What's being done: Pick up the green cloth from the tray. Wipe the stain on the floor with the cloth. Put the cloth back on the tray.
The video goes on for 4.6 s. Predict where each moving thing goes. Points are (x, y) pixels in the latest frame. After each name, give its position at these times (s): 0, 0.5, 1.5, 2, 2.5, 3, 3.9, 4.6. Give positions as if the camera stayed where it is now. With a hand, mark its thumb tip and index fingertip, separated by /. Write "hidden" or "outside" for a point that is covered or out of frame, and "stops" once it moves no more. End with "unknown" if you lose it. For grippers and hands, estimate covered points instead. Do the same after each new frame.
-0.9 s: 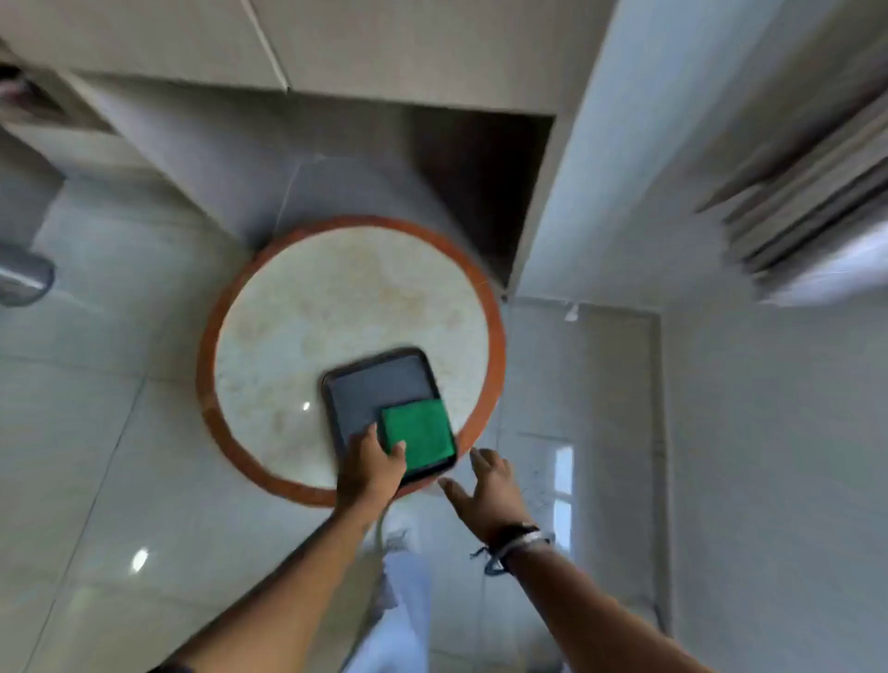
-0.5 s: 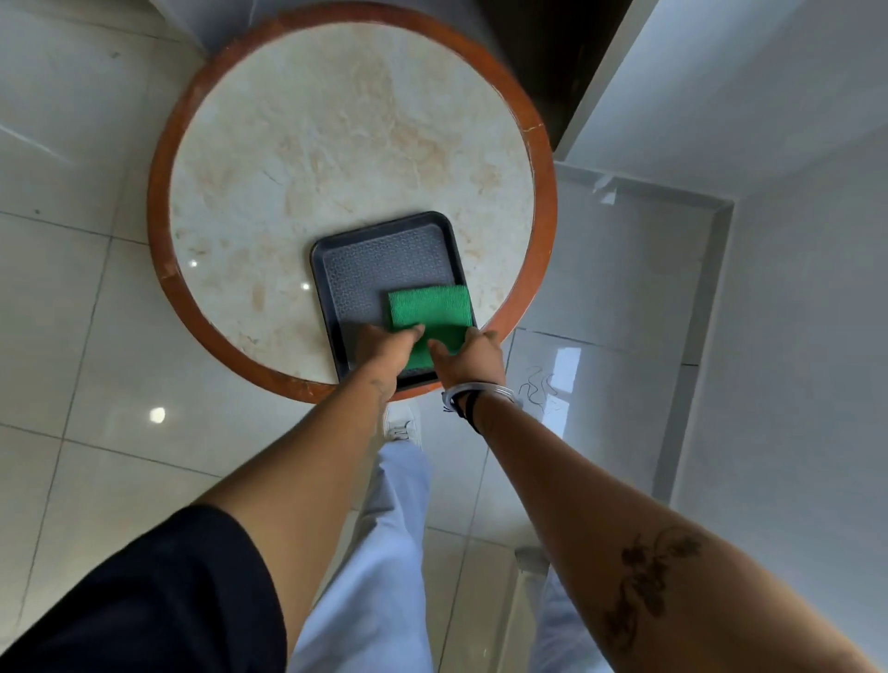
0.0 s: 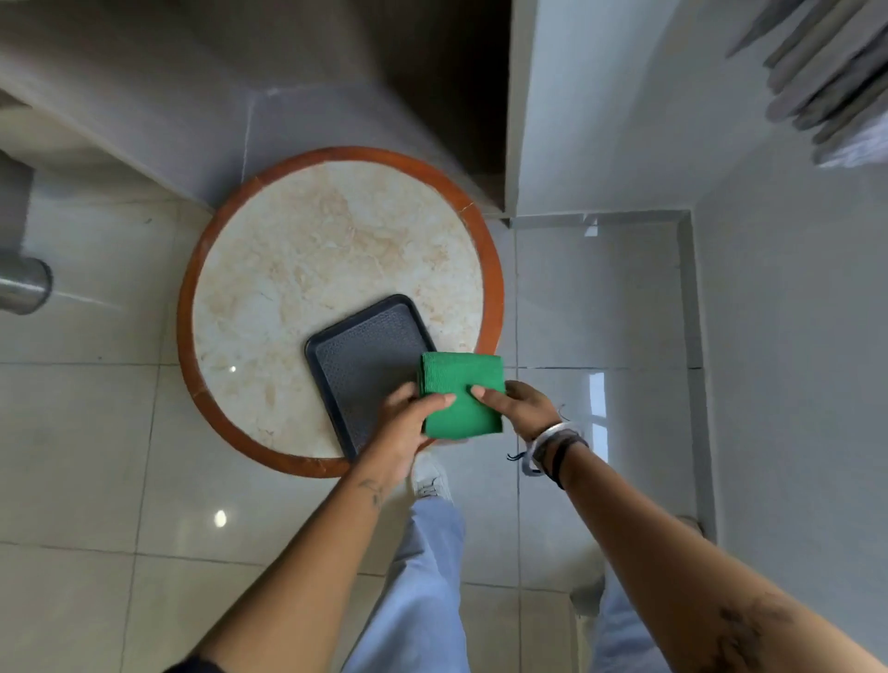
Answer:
folded green cloth: (462, 394) (601, 453) (555, 456) (588, 441) (566, 417) (547, 412) (566, 444) (494, 406)
left hand: (462, 402)/(462, 387) (552, 445)/(532, 434) (502, 434)/(499, 399) (501, 435)/(498, 399) (501, 438)/(497, 401) (503, 438)/(498, 399) (520, 439)/(512, 409) (476, 412)/(475, 401)
right hand: (479, 390)/(485, 393) (604, 455)/(611, 452) (553, 478)/(558, 450) (565, 458)/(589, 451) (540, 430)/(566, 420) (536, 447)/(545, 422) (568, 457)/(567, 451) (500, 416)/(500, 411)

